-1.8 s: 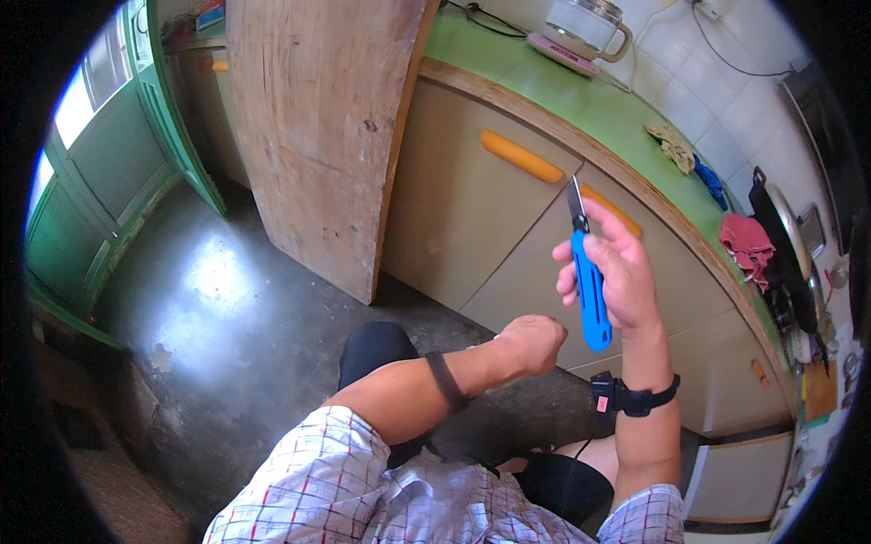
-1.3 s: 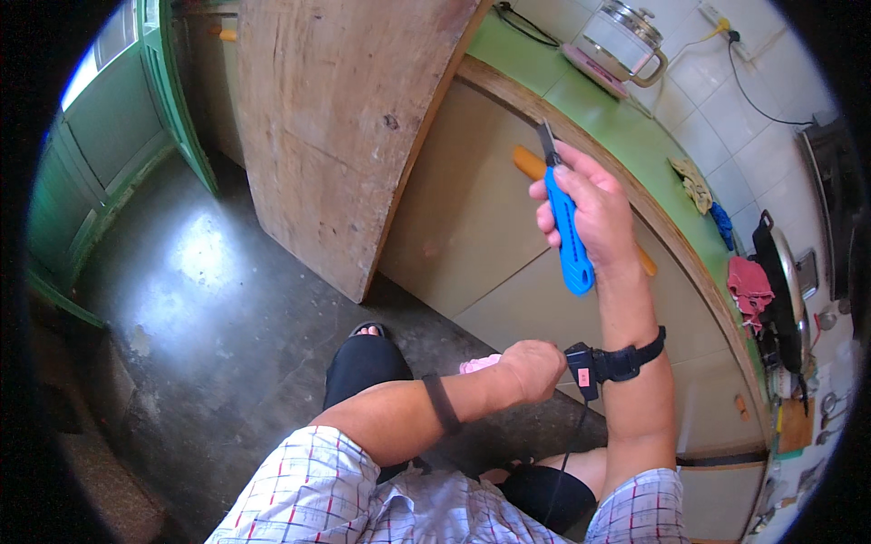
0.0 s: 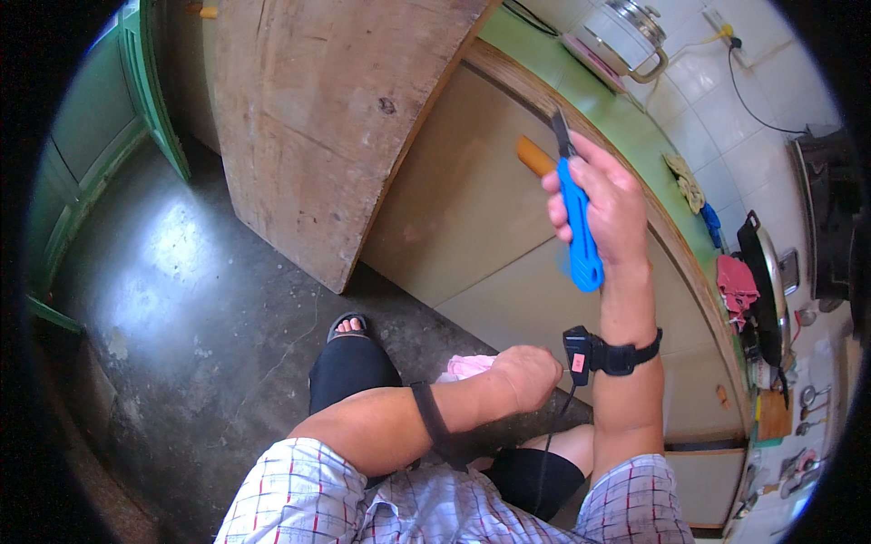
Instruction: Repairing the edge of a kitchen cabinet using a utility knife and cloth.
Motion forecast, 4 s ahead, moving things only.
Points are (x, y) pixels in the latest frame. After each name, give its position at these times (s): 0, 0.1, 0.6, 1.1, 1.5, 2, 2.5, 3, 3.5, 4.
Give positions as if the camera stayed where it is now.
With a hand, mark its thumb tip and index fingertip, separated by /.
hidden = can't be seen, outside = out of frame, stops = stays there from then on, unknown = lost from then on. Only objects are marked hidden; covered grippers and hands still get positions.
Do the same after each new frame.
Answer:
blue utility knife: (576, 211) (575, 217) (583, 219) (583, 219) (564, 197) (565, 196) (573, 205) (556, 190) (611, 243) (599, 242)
light pink and white cloth: (467, 367) (467, 370) (468, 370) (466, 372) (456, 368) (456, 369) (457, 371) (460, 370) (459, 371) (473, 384)
right hand: (576, 167)/(569, 144) (569, 161)/(561, 139) (577, 162)/(567, 141) (571, 156)/(564, 135) (570, 157)/(563, 137) (573, 155)/(564, 136) (573, 156)/(565, 135) (557, 146)/(549, 128) (624, 204)/(612, 177) (601, 187)/(589, 163)

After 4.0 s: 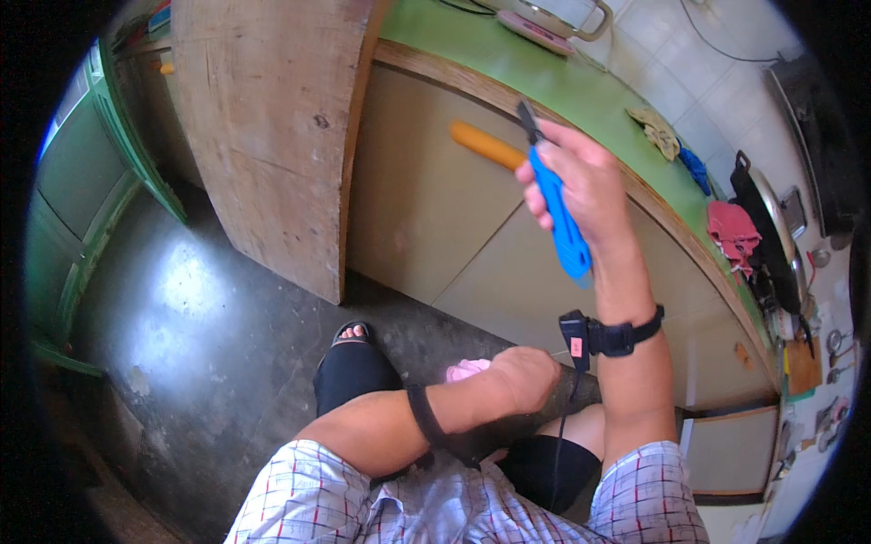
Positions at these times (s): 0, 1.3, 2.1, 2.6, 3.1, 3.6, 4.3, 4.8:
blue utility knife: (555, 201) (521, 187) (596, 233) (603, 236) (573, 215) (590, 224) (581, 220) (648, 269)
light pink and white cloth: (467, 370) (445, 357) (443, 360) (447, 358) (444, 357) (442, 361) hidden hidden
left hand: (533, 386)/(532, 383) (509, 376)/(509, 373) (511, 374)/(510, 373) (511, 378)/(511, 376) (509, 373)/(507, 371) (510, 376)/(508, 374) (506, 371)/(501, 365) (511, 376)/(506, 371)
right hand: (539, 143)/(530, 124) (529, 148)/(520, 130) (582, 174)/(569, 153) (603, 191)/(588, 169) (591, 184)/(578, 163) (590, 177)/(576, 157) (599, 190)/(584, 168) (646, 218)/(632, 195)

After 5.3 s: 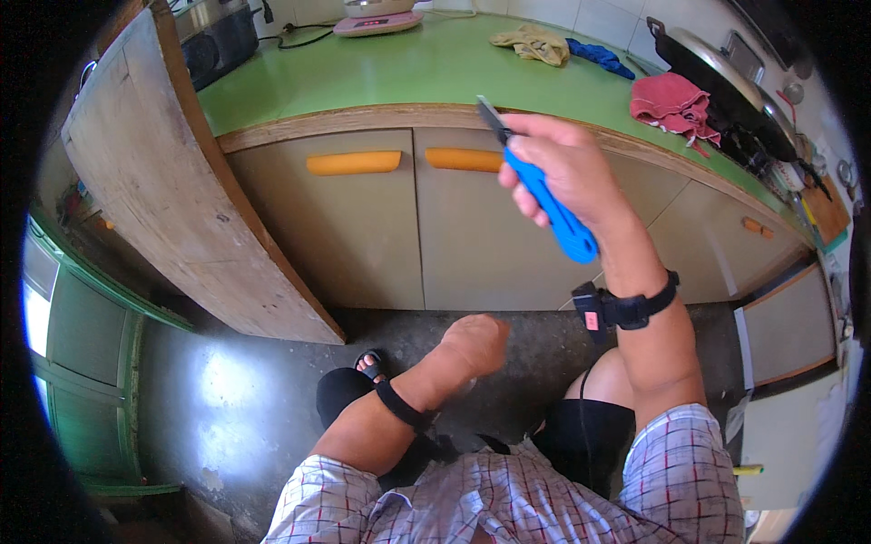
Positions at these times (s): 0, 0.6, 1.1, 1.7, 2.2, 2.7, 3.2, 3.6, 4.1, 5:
blue utility knife: (538, 186) (520, 194) (596, 208) (579, 207) (585, 208) (622, 230) (641, 222) (599, 229) (642, 242) (604, 247)
light pink and white cloth: hidden hidden hidden hidden (480, 385) (462, 384) (465, 380) (462, 381) (459, 378) (454, 382)
right hand: (537, 149)/(519, 131) (516, 154)/(500, 134) (580, 161)/(562, 142) (540, 160)/(524, 144) (569, 164)/(552, 146) (616, 181)/(601, 164) (640, 173)/(626, 154) (613, 176)/(602, 157) (637, 190)/(629, 171) (619, 181)/(629, 161)

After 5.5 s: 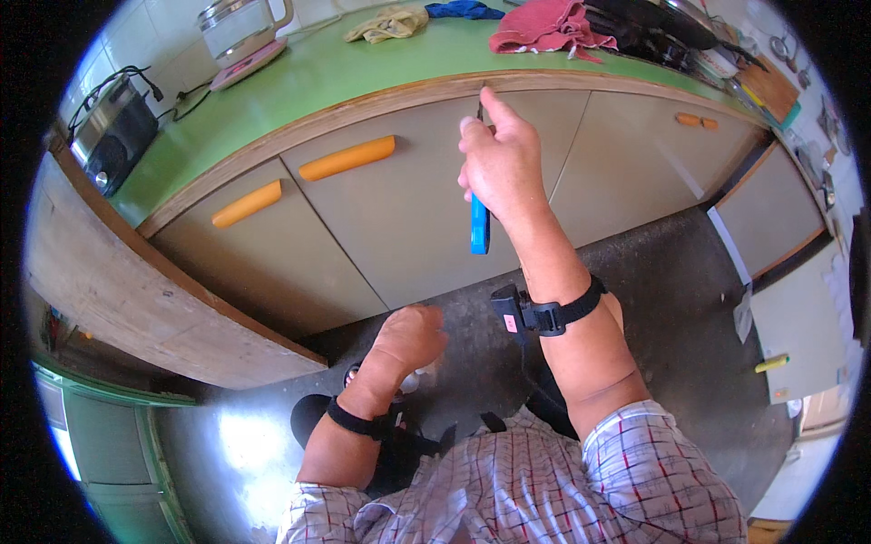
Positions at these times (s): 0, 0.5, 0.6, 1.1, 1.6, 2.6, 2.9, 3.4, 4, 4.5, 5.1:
blue utility knife: (479, 204) (509, 190) (466, 210) (504, 191) (459, 216) (483, 304) (474, 345) (478, 318) (484, 308) (487, 289) (521, 266)
light pink and white cloth: (419, 375) (421, 376) (415, 378) (419, 379) (422, 369) (422, 307) (413, 322) (421, 312) (440, 325) (445, 323) (464, 312)
left hand: (439, 333)/(433, 330) (442, 336)/(434, 329) (438, 338)/(431, 331) (440, 339)/(434, 332) (433, 324)/(429, 323) (408, 265)/(401, 255) (385, 263)/(389, 262) (400, 262)/(394, 253) (437, 281)/(433, 268) (409, 272)/(399, 271) (399, 276)/(388, 250)
right hand: (476, 121)/(492, 93) (490, 114)/(509, 89) (435, 135)/(444, 106) (492, 110)/(513, 87) (434, 151)/(439, 118) (460, 276)/(442, 271) (449, 319)/(433, 308) (472, 287)/(444, 276) (458, 288)/(465, 281) (462, 296)/(473, 296) (506, 262)/(507, 254)

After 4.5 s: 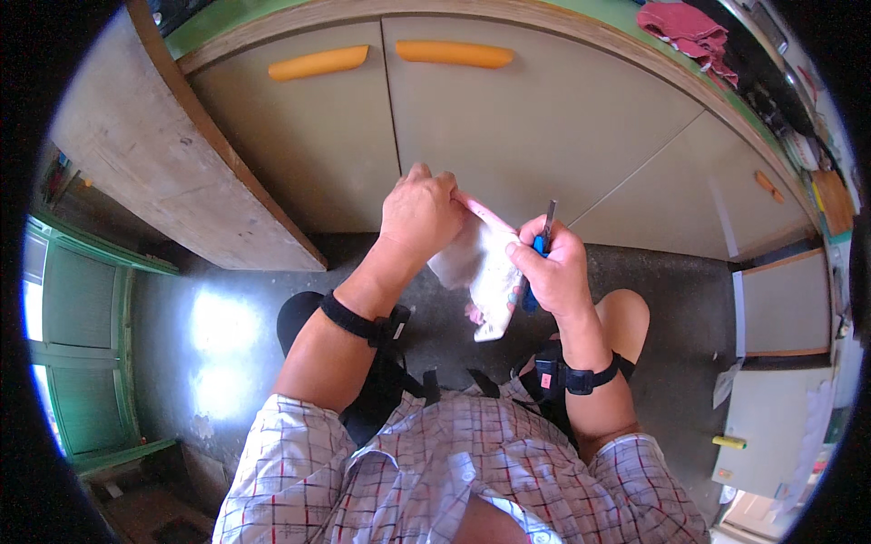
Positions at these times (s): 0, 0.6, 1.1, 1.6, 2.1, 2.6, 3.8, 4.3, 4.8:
blue utility knife: (540, 248) (588, 238) (591, 254) (588, 251) (605, 249) (518, 275) (522, 298) (644, 279) (660, 314)
light pink and white cloth: (482, 265) (511, 261) (537, 245) (546, 259) (558, 256) (492, 215) (457, 181) (374, 120) outside
left hand: (462, 199)/(452, 194) (449, 200)/(447, 169) (448, 199)/(458, 179) (480, 193)/(482, 176) (482, 181)/(484, 184) (481, 177)/(510, 180) (402, 129)/(434, 135) (333, 117)/(331, 101) (435, 16)/(439, 9)
right hand: (513, 244)/(524, 249) (575, 228)/(577, 221) (594, 225)/(595, 220) (588, 222)/(589, 222) (582, 228)/(589, 225) (509, 242)/(495, 251) (517, 248)/(494, 262) (668, 254)/(655, 252) (682, 281)/(670, 277)

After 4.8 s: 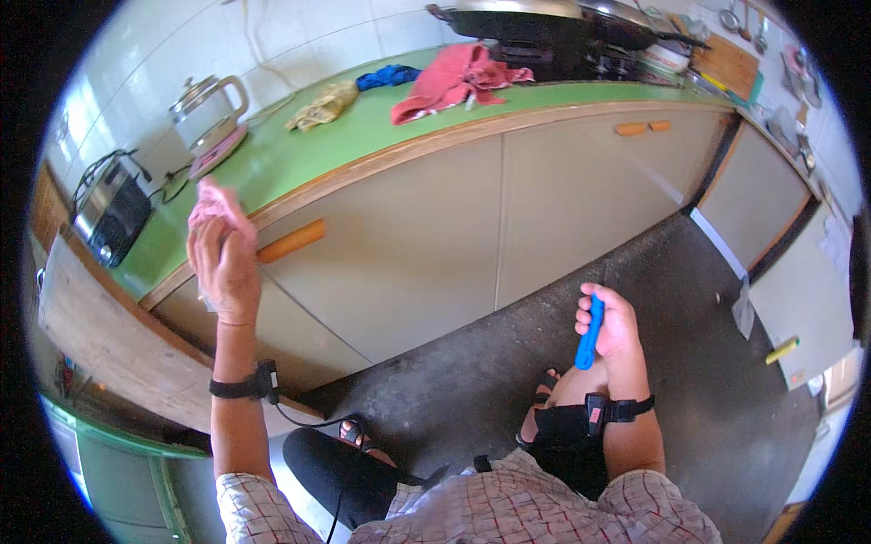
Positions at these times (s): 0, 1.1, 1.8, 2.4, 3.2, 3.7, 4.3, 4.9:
blue utility knife: (592, 326) (565, 333) (549, 325) (517, 319) (480, 233) (498, 161) (485, 166) (456, 154)
light pink and white cloth: (220, 218) (530, 91) (191, 261) (372, 363) (370, 375) (375, 378) stops
left hand: (256, 230)/(252, 227) (537, 124)/(549, 96) (214, 282)/(203, 273) (347, 337)/(354, 328) (356, 361)/(360, 355) (362, 369)/(365, 361) stops
right hand: (594, 285)/(582, 289) (551, 301)/(546, 304) (534, 302)/(528, 292) (498, 300)/(491, 284) (476, 205)/(482, 185) (482, 164)/(496, 138) (477, 161)/(493, 136) (427, 172)/(431, 148)

